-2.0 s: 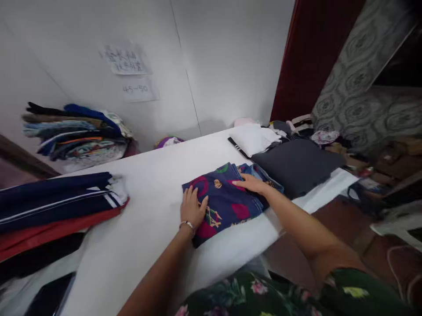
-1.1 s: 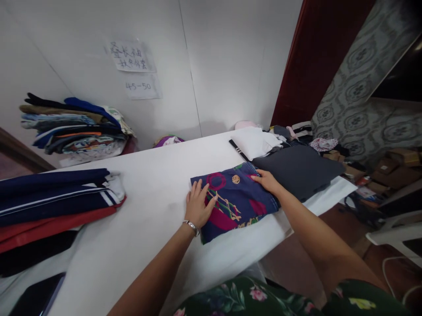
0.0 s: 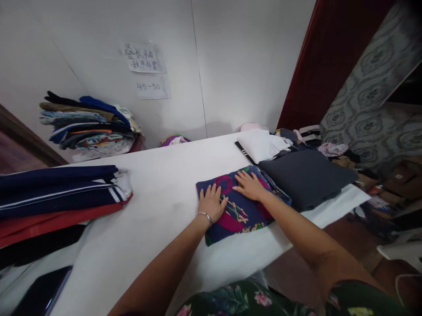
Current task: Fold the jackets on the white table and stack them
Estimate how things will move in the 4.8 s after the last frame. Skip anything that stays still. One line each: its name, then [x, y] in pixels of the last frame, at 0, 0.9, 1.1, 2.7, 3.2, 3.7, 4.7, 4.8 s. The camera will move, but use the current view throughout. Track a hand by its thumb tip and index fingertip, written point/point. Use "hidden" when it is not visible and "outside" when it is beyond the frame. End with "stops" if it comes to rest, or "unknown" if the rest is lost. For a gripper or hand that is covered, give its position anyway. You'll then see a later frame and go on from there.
folded indigo jacket with magenta print: [237, 202] [237, 204] [237, 203] [199, 215] [195, 216] [202, 215] [198, 215] [196, 215]
left hand: [226, 197]/[221, 187] [212, 197]/[202, 189] [213, 196]/[209, 192] [159, 211]/[159, 210] [164, 213]/[161, 208] unknown
right hand: [233, 187]/[234, 176] [231, 181]/[232, 171] [228, 182]/[230, 176] [228, 197]/[227, 186] [204, 195]/[204, 179] [207, 182]/[208, 181] [216, 188]/[214, 180] [220, 206]/[217, 193]

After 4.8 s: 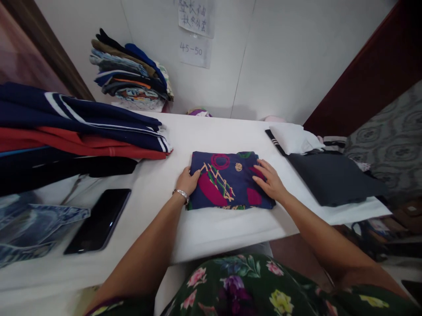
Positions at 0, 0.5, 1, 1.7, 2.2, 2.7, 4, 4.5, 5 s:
folded indigo jacket with magenta print: [229, 180] [228, 180] [228, 181] [228, 182] [227, 181] [228, 182] [227, 181] [224, 181] [241, 172]
left hand: [199, 170]/[195, 168] [199, 170]/[195, 169] [200, 170]/[196, 168] [199, 170]/[195, 168] [199, 170]/[196, 169] [199, 170]/[195, 168] [202, 169]/[199, 173] [204, 173]/[199, 170] [215, 168]/[210, 163]
right hand: [254, 177]/[252, 166] [267, 202]/[256, 191] [273, 203]/[258, 194] [233, 193]/[230, 178] [242, 151]/[243, 153] [241, 153]/[242, 150] [267, 178]/[269, 170] [270, 186]/[262, 179] [285, 176]/[283, 164]

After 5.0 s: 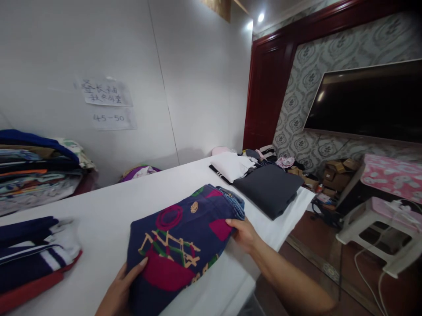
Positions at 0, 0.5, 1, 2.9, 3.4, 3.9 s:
folded indigo jacket with magenta print: [185, 240] [265, 171] hidden hidden hidden hidden
left hand: [149, 254]/[147, 245] [243, 180]/[237, 177] [248, 211]/[246, 211] [69, 310]/[74, 304] outside outside
right hand: [226, 221]/[224, 206] [287, 165]/[288, 160] unknown

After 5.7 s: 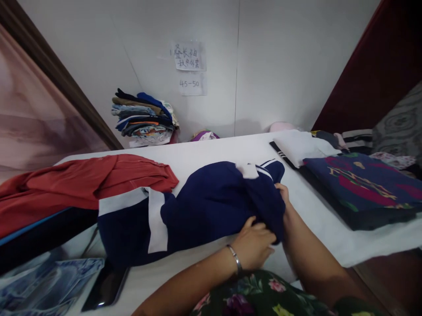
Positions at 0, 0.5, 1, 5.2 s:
navy zip jacket with white stripes: [201, 206] [205, 203] [207, 210] [238, 218]
left hand: [274, 255]/[273, 250] [258, 220]/[258, 227] [202, 184]/[195, 182] [239, 172]/[245, 165]

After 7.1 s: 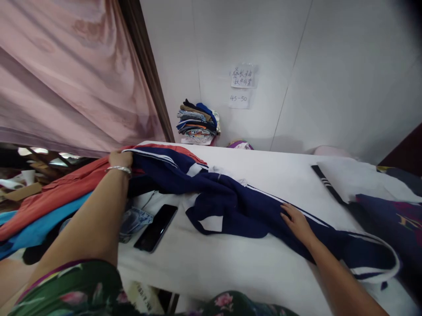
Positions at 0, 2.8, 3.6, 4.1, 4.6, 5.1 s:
navy zip jacket with white stripes: [241, 206] [272, 164] [253, 204] [254, 202] [255, 202] [260, 218]
left hand: [145, 140]/[140, 136] [199, 53]/outside [206, 212]/[206, 204] [204, 220]/[199, 212] [194, 233]/[207, 226] [195, 246]/[201, 231]
right hand: [282, 213]/[277, 208] outside [312, 231]/[308, 221] [326, 249]/[333, 238] [344, 253]/[338, 237] [358, 286]/[353, 273]

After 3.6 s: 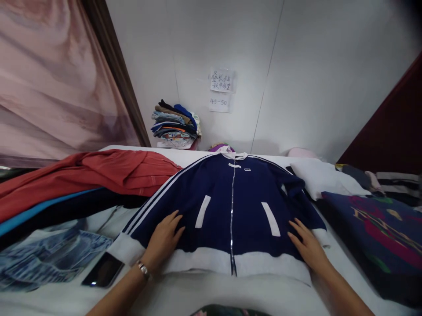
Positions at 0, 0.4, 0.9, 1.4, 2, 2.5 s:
navy zip jacket with white stripes: [233, 211] [233, 210] [234, 210] [239, 226] [238, 228] [233, 229]
left hand: [182, 226]/[182, 216] [179, 236]/[174, 227] [166, 254]/[183, 242] [166, 271]/[174, 251] [143, 211]/[144, 212] [151, 143]/[151, 143]
right hand: [288, 233]/[285, 223] [300, 251]/[306, 237] [315, 253]/[310, 237] [328, 283]/[324, 270] [235, 248]/[226, 237] [212, 259]/[206, 240]

